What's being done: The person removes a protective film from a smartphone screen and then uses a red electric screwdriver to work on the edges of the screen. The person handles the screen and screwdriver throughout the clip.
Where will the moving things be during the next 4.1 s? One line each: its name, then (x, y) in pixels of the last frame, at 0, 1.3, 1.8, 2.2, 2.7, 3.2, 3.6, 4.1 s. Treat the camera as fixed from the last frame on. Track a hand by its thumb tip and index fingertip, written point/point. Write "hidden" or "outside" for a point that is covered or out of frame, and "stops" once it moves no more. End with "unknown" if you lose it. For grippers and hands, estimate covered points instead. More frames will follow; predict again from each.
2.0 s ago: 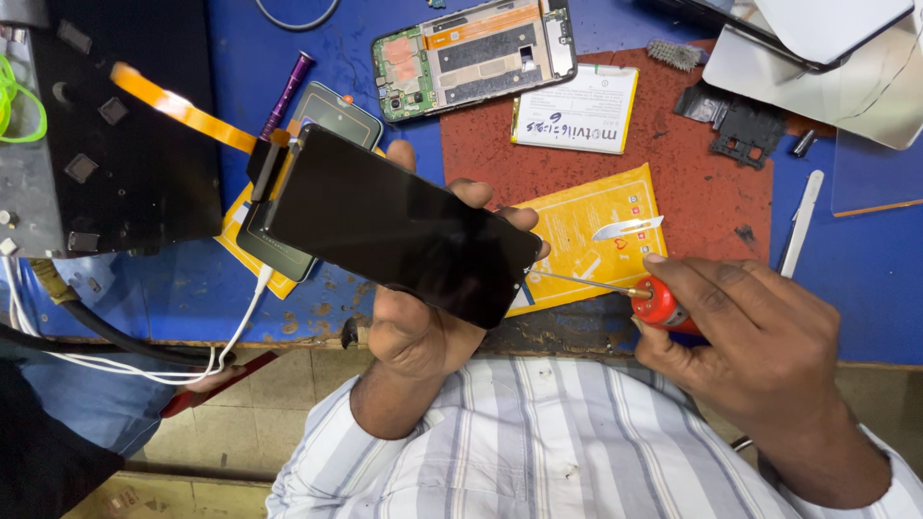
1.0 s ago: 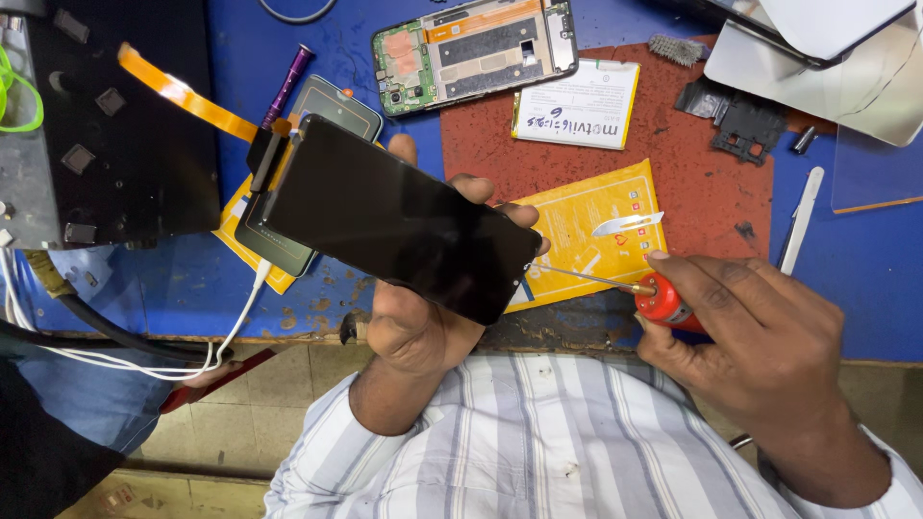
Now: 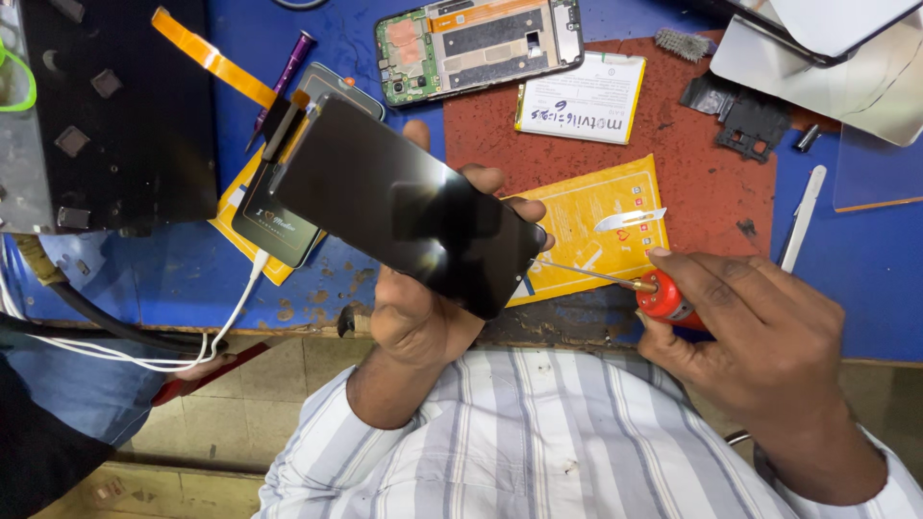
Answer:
red electric screwdriver: (663, 297) (668, 292) (665, 297) (667, 293) (666, 297) (662, 300) (650, 306) (640, 318)
left hand: (387, 292)/(416, 140) (372, 282)/(411, 140) (368, 285)/(410, 140) (362, 283)/(411, 142) (358, 282)/(418, 142) (357, 284)/(413, 141) (357, 284)/(409, 139) (370, 293)/(399, 137)
right hand: (641, 314)/(668, 255) (648, 305)/(672, 248) (638, 308)/(671, 253) (647, 303)/(676, 252) (641, 304)/(672, 255) (635, 307)/(666, 255) (632, 317)/(656, 262) (623, 329)/(642, 276)

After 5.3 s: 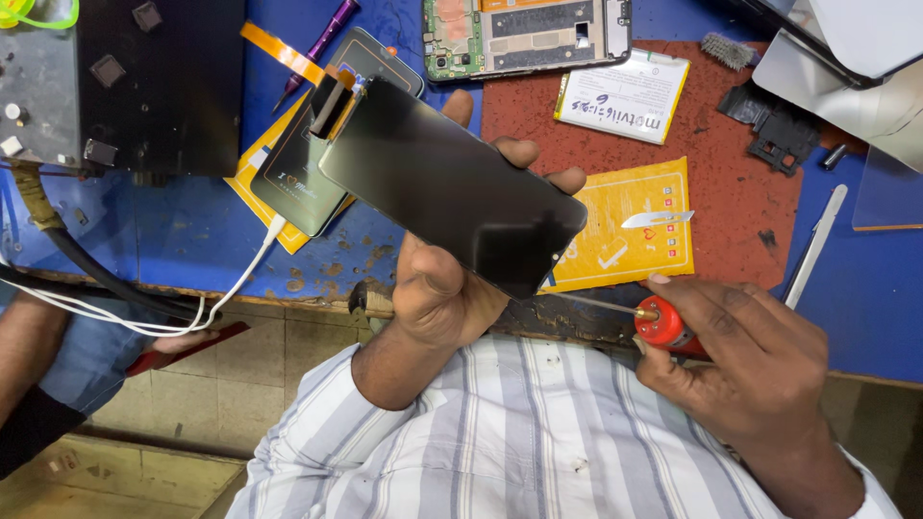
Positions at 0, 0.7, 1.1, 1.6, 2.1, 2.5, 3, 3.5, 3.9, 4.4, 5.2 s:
black phone screen with orange flex cable: (450, 189) (447, 190) (445, 191) (443, 192) (443, 196) (441, 197) (433, 206) (423, 208) (440, 215) (442, 199) (447, 196)
red electric screwdriver: (662, 323) (659, 323) (658, 323) (656, 327) (660, 327) (652, 331) (651, 331) (653, 328) (692, 316) (710, 290) (695, 295)
right hand: (646, 328)/(667, 279) (641, 329)/(664, 279) (639, 329)/(662, 279) (637, 332)/(659, 280) (641, 333)/(664, 281) (632, 335)/(653, 287) (635, 340)/(656, 291) (637, 341)/(656, 286) (669, 328)/(701, 271) (686, 297)/(718, 243) (676, 301)/(700, 250)

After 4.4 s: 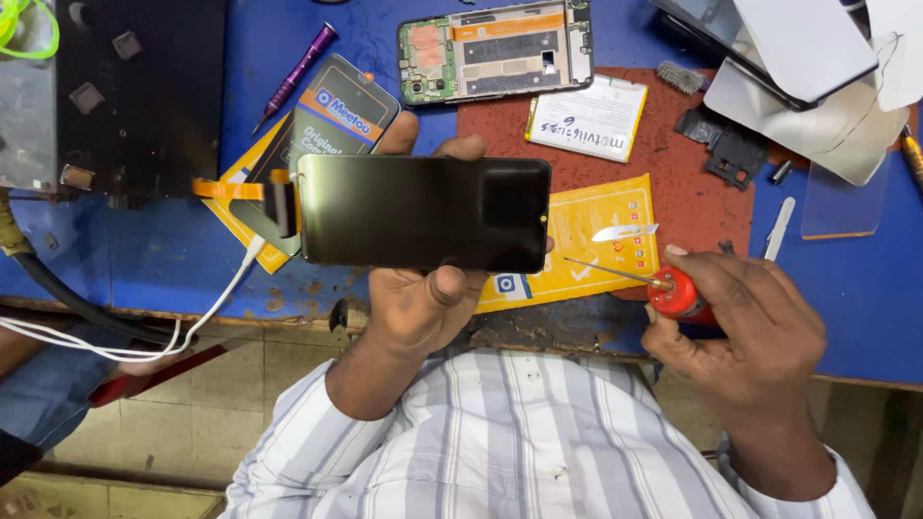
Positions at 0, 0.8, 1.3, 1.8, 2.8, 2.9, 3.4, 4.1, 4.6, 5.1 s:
black phone screen with orange flex cable: (423, 213) (427, 210) (428, 210) (427, 211) (468, 274) (477, 276) (542, 256) (536, 286) (516, 271) (503, 263)
red electric screwdriver: (675, 294) (662, 299) (659, 303) (654, 304) (643, 296) (642, 285) (695, 242) (682, 257) (769, 251) (727, 225)
left hand: (454, 279)/(409, 125) (452, 279)/(417, 122) (454, 279)/(419, 128) (452, 281)/(415, 125) (558, 366)/(455, 215) (563, 367)/(445, 191) (297, 326)/(512, 252) (394, 252)/(562, 240) (444, 230)/(584, 215) (441, 210)/(552, 226)
right hand: (654, 301)/(680, 251) (646, 305)/(664, 257) (641, 308)/(659, 263) (634, 312)/(658, 266) (701, 269)/(628, 237) (697, 240)/(621, 226) (756, 191)/(670, 171) (724, 219)/(642, 188) (718, 257)/(771, 202) (710, 231)/(739, 179)

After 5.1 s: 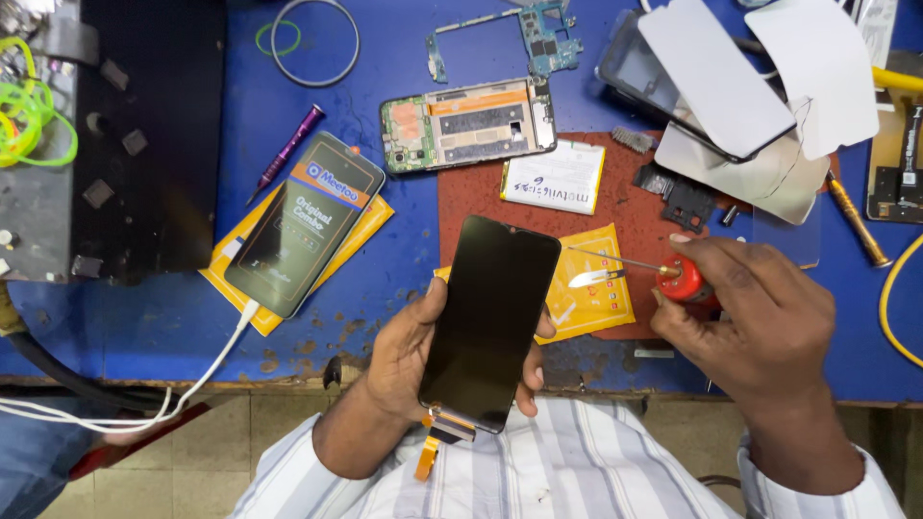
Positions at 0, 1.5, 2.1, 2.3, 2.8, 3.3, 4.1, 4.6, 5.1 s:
red electric screwdriver: (682, 280) (652, 310) (645, 325) (649, 319) (639, 329) (637, 336) (631, 345) stops
left hand: (431, 278)/(531, 287) (428, 274)/(530, 305) (426, 278)/(530, 311) (422, 278)/(525, 311) (422, 278)/(522, 306) (426, 276)/(514, 303) (428, 277)/(514, 307) (427, 279)/(519, 284) (424, 280)/(520, 279)
right hand: (669, 284)/(687, 241) (631, 316)/(646, 275) (628, 321)/(643, 292) (629, 317)/(643, 276) (625, 330)/(642, 299) (622, 336)/(641, 305) (621, 351)/(636, 316) stops

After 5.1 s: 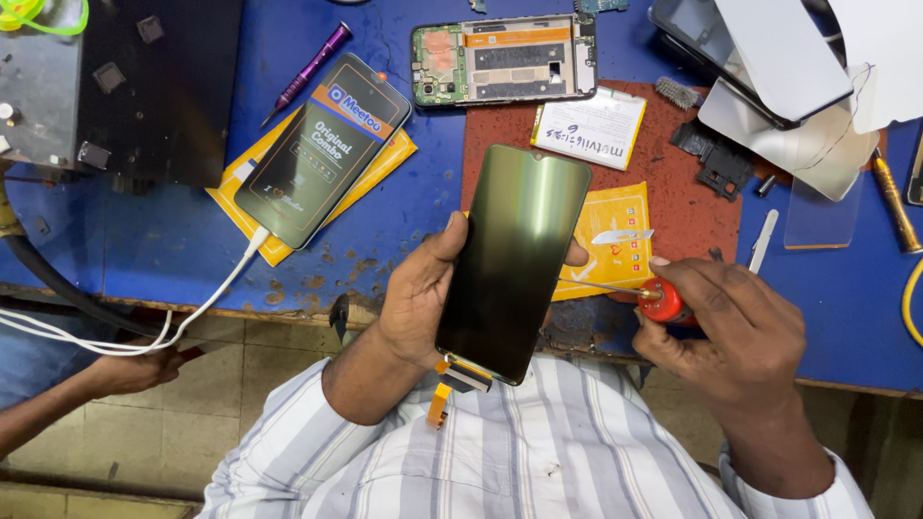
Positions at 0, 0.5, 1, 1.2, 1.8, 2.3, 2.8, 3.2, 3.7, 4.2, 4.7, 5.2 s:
black phone screen with orange flex cable: (513, 264) (511, 263) (510, 259) (510, 259) (507, 253) (504, 248) (497, 237) (494, 234) (495, 235) (494, 233) (507, 265) (515, 283)
red electric screwdriver: (662, 301) (656, 310) (648, 323) (644, 327) (642, 333) (641, 335) (647, 324) (654, 326) (644, 337) (643, 346) (684, 305) (687, 290)
left hand: (452, 210)/(551, 218) (450, 210)/(547, 225) (447, 206)/(546, 206) (446, 206)/(539, 212) (442, 201)/(542, 207) (436, 198)/(539, 200) (430, 195)/(527, 197) (423, 191)/(525, 190) (428, 191)/(528, 198) (424, 188)/(525, 196) (444, 215)/(541, 241) (451, 233)/(547, 249)
right hand: (644, 303)/(667, 261) (638, 312)/(662, 270) (636, 320)/(650, 287) (629, 323)/(644, 291) (633, 329)/(638, 294) (631, 332)/(639, 297) (633, 324)/(645, 288) (641, 327)/(656, 292) (633, 338)/(644, 302) (636, 343)/(643, 309) (669, 309)/(692, 265) (666, 295)/(693, 249)

